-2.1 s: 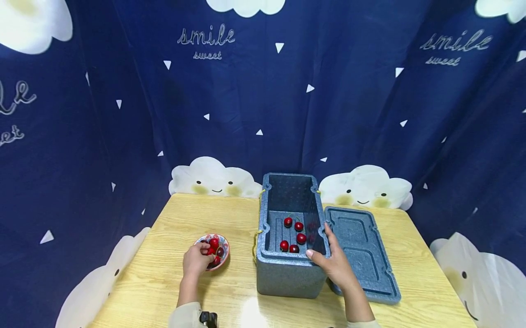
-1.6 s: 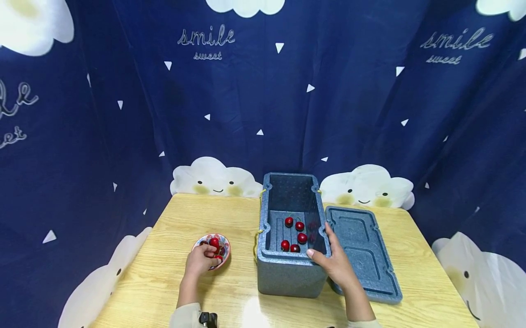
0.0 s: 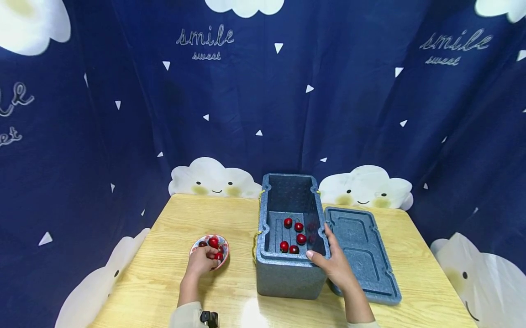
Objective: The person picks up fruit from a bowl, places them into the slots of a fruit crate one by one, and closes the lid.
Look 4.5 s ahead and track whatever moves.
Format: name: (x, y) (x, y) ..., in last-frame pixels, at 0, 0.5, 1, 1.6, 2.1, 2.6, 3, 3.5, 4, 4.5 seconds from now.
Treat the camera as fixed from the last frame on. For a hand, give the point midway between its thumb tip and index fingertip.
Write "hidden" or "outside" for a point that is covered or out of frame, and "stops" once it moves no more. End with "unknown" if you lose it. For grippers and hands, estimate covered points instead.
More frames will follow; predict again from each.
red cherry with green stem: (219, 256) (218, 256) (220, 247) (224, 232) (230, 217) (241, 208) (251, 206) (268, 204) (280, 201) (279, 197)
left hand: (221, 257) (221, 256) (223, 247) (228, 231) (234, 217) (244, 208) (253, 205) (271, 204) (281, 202) (279, 197)

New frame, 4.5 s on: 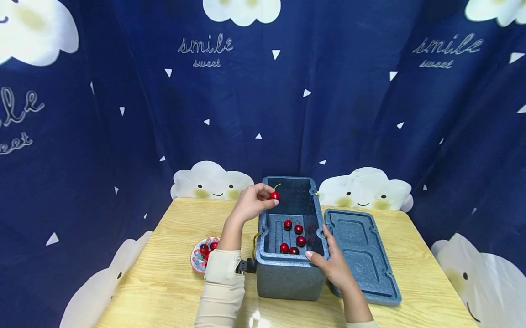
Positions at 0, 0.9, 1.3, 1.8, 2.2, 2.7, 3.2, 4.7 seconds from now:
red cherry with green stem: (275, 196) (288, 202) (292, 209) (297, 231) stops
left hand: (278, 198) (291, 203) (294, 209) (297, 208) (290, 212) (274, 222) (252, 235) (221, 246)

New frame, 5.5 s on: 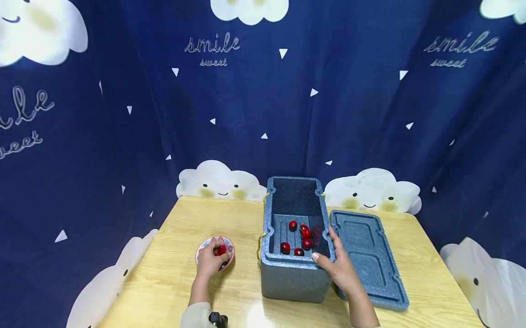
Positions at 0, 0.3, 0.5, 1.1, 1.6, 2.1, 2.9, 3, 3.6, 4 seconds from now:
dark red cherry: (215, 251) (212, 249) (212, 248) (214, 247) (214, 246) (214, 245) (221, 240) (221, 239) (223, 230) (226, 227)
left hand: (229, 249) (224, 246) (221, 245) (221, 246) (219, 246) (220, 243) (226, 239) (226, 238) (229, 229) (231, 225)

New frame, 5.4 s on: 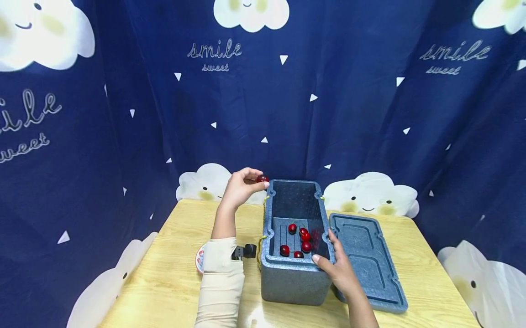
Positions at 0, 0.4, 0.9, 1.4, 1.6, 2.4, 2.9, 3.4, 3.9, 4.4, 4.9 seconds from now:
dark red cherry: (262, 179) (276, 182) (293, 194) (294, 202) (294, 202) (292, 209) hidden hidden hidden hidden hidden
left hand: (267, 180) (281, 183) (297, 197) (297, 205) (297, 204) (297, 197) (289, 190) (274, 202) (267, 220) (258, 232) (250, 237)

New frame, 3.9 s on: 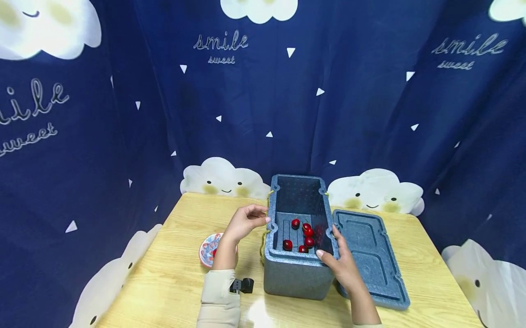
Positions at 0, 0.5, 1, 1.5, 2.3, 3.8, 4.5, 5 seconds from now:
left hand: (271, 215) (262, 226) (253, 231) (249, 234) (244, 237) (227, 245) stops

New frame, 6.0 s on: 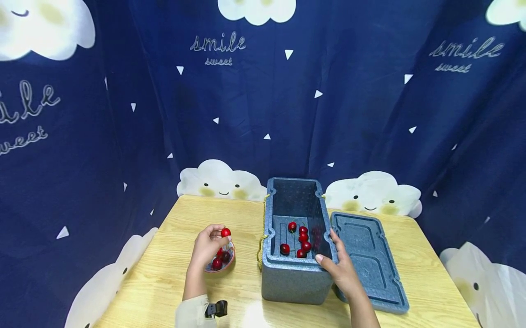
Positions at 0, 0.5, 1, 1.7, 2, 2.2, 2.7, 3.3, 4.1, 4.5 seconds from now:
bright red cherry with green stem: (225, 233) (234, 217) (249, 199) (270, 194) (272, 192) (271, 189) (283, 188) (295, 198) (293, 203) (291, 204)
left hand: (230, 233) (239, 217) (254, 200) (274, 195) (276, 193) (276, 190) (287, 189) (299, 199) (297, 204) (295, 205)

